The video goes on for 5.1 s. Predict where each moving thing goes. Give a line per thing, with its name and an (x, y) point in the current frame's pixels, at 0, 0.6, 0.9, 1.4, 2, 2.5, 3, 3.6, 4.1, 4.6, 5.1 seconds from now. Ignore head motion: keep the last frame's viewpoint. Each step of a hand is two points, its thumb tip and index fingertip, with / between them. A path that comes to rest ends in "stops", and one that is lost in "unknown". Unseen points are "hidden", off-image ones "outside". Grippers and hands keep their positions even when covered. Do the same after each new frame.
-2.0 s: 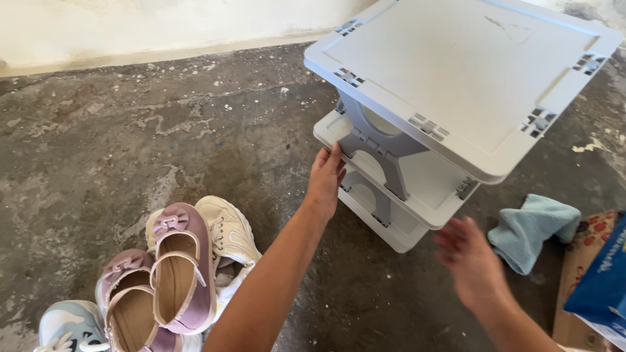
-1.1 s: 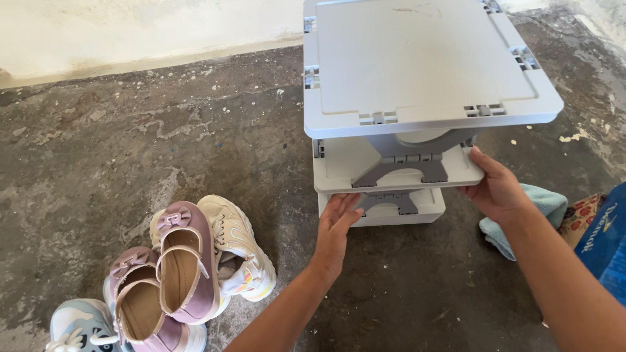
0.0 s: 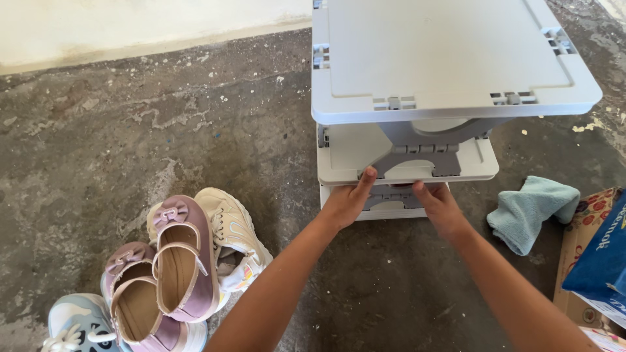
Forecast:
white and gray folding shoe rack: (425, 98) (424, 98) (420, 99) (422, 97) (421, 108) (425, 104) (417, 105) (422, 102) (410, 98) (413, 105) (406, 91)
left hand: (370, 172)/(374, 181) (372, 173)/(374, 185) (366, 172)/(367, 169) (369, 172)/(374, 176) (376, 196)/(375, 188) (379, 192)/(377, 192) (377, 194)/(368, 205) (299, 167)/(322, 169) (383, 215)/(386, 204) (302, 153)/(323, 150) (332, 173)/(348, 177)
right hand: (419, 185)/(406, 178) (440, 185)/(407, 187) (436, 181)/(405, 181) (459, 180)/(419, 171) (444, 188)/(419, 187) (433, 195)/(415, 194) (433, 195)/(413, 197) (477, 185)/(454, 178) (492, 120)/(475, 119) (470, 195)/(444, 192) (481, 143)/(457, 147)

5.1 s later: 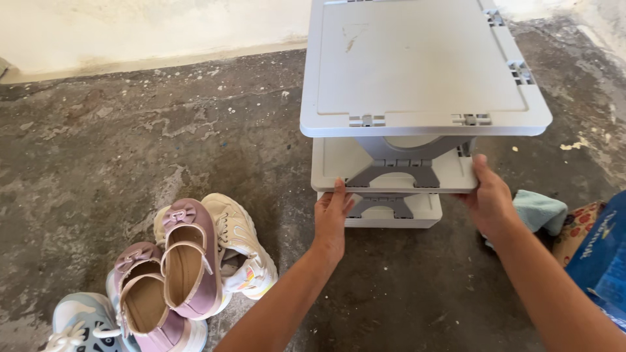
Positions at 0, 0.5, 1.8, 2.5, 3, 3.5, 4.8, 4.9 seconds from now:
white and gray folding shoe rack: (409, 110) (415, 112) (413, 113) (414, 114) (420, 116) (413, 116) (408, 117) (408, 118)
left hand: (338, 183)/(353, 189) (366, 186)/(365, 200) (364, 186)/(363, 202) (362, 187)/(367, 211) (364, 191)/(363, 212) (356, 188)/(365, 198) (289, 164)/(305, 163) (307, 155)/(316, 155)
right hand: (480, 160)/(458, 163) (400, 204)/(399, 192) (417, 198)/(399, 202) (417, 197)/(395, 198) (435, 198)/(419, 216) (440, 196)/(415, 194) (465, 190)/(442, 190) (459, 190)/(440, 192)

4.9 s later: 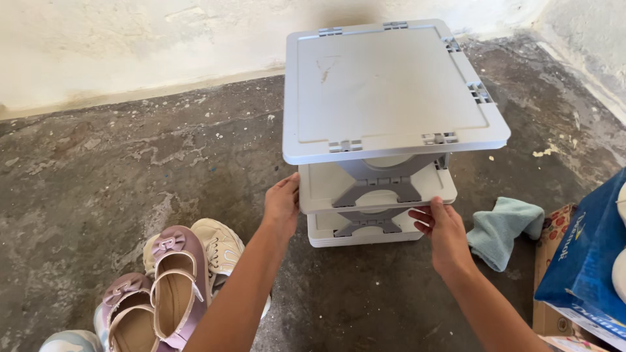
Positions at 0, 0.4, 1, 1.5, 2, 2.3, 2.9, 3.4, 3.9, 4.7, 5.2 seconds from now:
white and gray folding shoe rack: (385, 134) (398, 134) (391, 137) (401, 132) (408, 133) (402, 125) (406, 126) (395, 119) (393, 119) (386, 124) (392, 134)
left hand: (293, 174)/(302, 173) (366, 221)/(371, 221) (316, 178)/(319, 181) (328, 207)/(337, 212) (316, 199)/(321, 201) (349, 219)/(348, 217) (322, 170)/(314, 170) (333, 168)/(335, 171) (326, 162)/(327, 158) (324, 187)/(333, 189) (328, 202)/(336, 202)
right hand: (438, 199)/(422, 201) (477, 152)/(464, 154) (427, 216)/(420, 210) (463, 176)/(459, 170) (461, 194)/(454, 196) (473, 159)/(461, 162) (414, 187)/(401, 195) (433, 165)/(421, 174) (417, 182)/(416, 180) (442, 168)/(427, 176) (452, 178)/(437, 186)

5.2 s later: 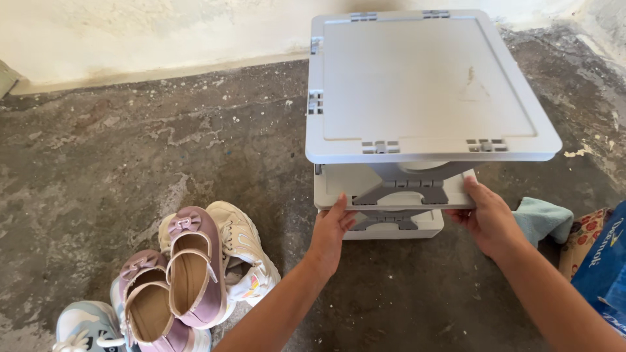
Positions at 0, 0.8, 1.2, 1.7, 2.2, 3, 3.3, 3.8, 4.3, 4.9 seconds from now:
left hand: (341, 195)/(348, 196) (374, 203)/(363, 221) (367, 208)/(359, 227) (366, 207)/(351, 231) (370, 199)/(354, 223) (366, 201)/(357, 226) (365, 205)/(352, 227) stops
right hand: (471, 178)/(455, 184) (424, 211)/(409, 223) (423, 215)/(406, 217) (417, 210)/(406, 213) (423, 207)/(403, 214) (418, 203)/(400, 213) (424, 212)/(414, 209) (423, 210)/(406, 208) (430, 209)/(409, 212) (429, 211)/(417, 209)

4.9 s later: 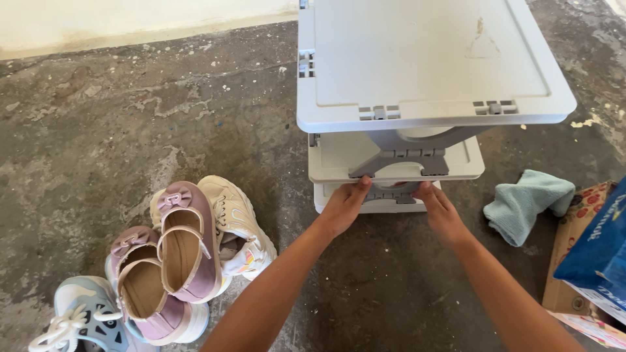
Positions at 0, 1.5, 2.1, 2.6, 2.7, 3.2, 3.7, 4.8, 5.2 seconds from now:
white and gray folding shoe rack: (414, 101) (410, 80) (408, 101) (415, 93) (419, 90) (419, 101) stops
left hand: (366, 179)/(350, 204) (312, 122)/(313, 123) (326, 167)/(338, 171) (360, 178)/(361, 168) (377, 194)/(376, 184) (382, 189)/(376, 189) (379, 189)/(377, 187) (374, 189)/(376, 188) (375, 190)/(366, 202)
right hand: (428, 184)/(416, 182) (416, 184)/(401, 187) (470, 161)/(456, 174) (482, 165)/(457, 164) (462, 180)/(440, 178) (415, 191)/(399, 196) (423, 188)/(405, 195) (438, 185)/(413, 185) (436, 185)/(413, 191)

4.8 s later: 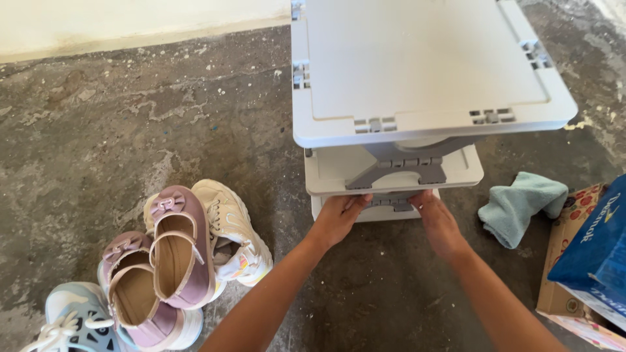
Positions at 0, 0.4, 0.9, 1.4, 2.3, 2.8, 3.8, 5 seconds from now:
left hand: (368, 195)/(370, 194) (369, 196)/(360, 208) (368, 194)/(364, 202) (324, 195)/(329, 189) (308, 185)/(307, 184) (323, 160)/(323, 160) (370, 193)/(366, 199) (372, 196)/(360, 212)
right hand: (432, 191)/(408, 190) (430, 191)/(408, 197) (434, 189)/(411, 195) (439, 203)/(425, 205) (472, 151)/(464, 158) (476, 161)/(464, 154) (409, 198)/(396, 205) (438, 193)/(421, 200)

